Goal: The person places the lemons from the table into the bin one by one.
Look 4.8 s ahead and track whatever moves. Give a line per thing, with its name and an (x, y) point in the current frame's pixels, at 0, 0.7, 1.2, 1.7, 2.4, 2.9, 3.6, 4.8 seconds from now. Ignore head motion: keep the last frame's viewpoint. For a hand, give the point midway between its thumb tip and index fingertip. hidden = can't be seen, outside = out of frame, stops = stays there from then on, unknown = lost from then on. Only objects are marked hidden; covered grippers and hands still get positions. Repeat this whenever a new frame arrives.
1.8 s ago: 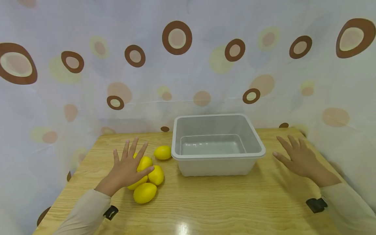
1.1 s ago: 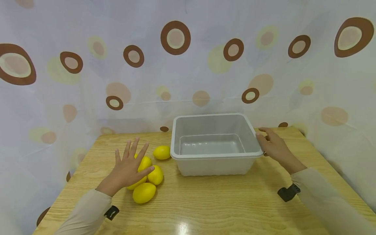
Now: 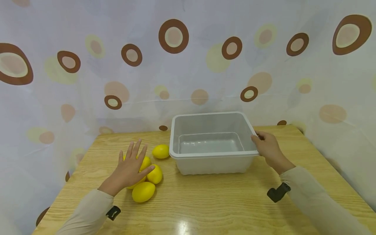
yellow lemon: (161, 151) (161, 151) (161, 151) (163, 151) (162, 151) (163, 151) (162, 141) (191, 103)
left hand: (156, 154) (161, 154) (168, 142) (174, 148) (172, 151) (173, 151) (169, 140) (197, 104)

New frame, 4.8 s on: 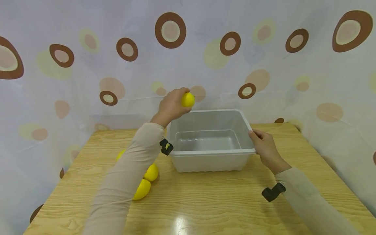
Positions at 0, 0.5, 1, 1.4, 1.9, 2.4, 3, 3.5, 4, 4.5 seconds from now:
yellow lemon: (187, 100) (203, 107) (198, 115) (194, 121) (197, 119) (196, 128) (192, 134) (188, 142) (192, 141) (192, 141)
left hand: (194, 100) (208, 107) (204, 116) (200, 122) (202, 121) (200, 130) (196, 135) (195, 134) (196, 133) (198, 134)

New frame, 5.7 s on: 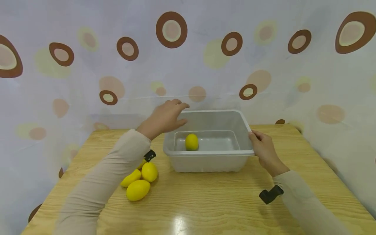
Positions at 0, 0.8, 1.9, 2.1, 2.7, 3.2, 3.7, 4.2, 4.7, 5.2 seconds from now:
yellow lemon: (138, 190) (138, 190) (140, 189) (140, 189) (143, 190) (145, 175) (160, 149) (185, 118) (194, 111) (201, 106)
left hand: (193, 114) (156, 177) (150, 187) (150, 185) (151, 187) (153, 172) (168, 148) (194, 119) (202, 112) (208, 108)

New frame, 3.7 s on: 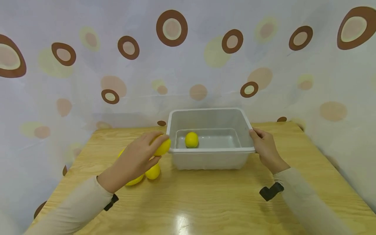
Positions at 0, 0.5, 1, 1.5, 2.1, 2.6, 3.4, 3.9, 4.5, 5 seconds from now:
yellow lemon: (160, 146) (186, 115) (195, 109) (201, 104) (209, 110) (209, 112) (207, 119) (206, 128) (202, 130) (202, 131)
left hand: (170, 146) (194, 117) (203, 110) (209, 106) (216, 111) (216, 114) (212, 121) (210, 129) (207, 131) (206, 131)

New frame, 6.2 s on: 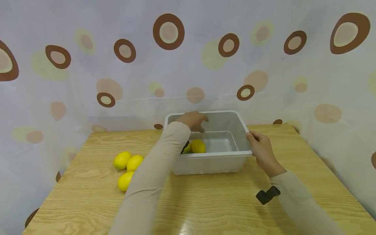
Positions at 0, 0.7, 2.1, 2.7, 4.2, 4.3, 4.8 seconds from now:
left hand: (210, 126) (203, 118) (161, 164) (160, 171) stops

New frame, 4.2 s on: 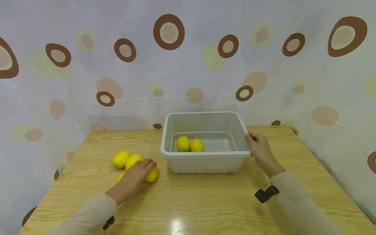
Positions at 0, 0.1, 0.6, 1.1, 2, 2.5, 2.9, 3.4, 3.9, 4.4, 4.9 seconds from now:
yellow lemon: (150, 173) (150, 173) (150, 172) (144, 157) (161, 126) (175, 112) (189, 109) (204, 112) (209, 112) (208, 113) (210, 118)
left hand: (160, 171) (160, 171) (160, 170) (153, 156) (169, 127) (183, 114) (197, 111) (211, 113) (216, 114) (215, 114) (216, 119)

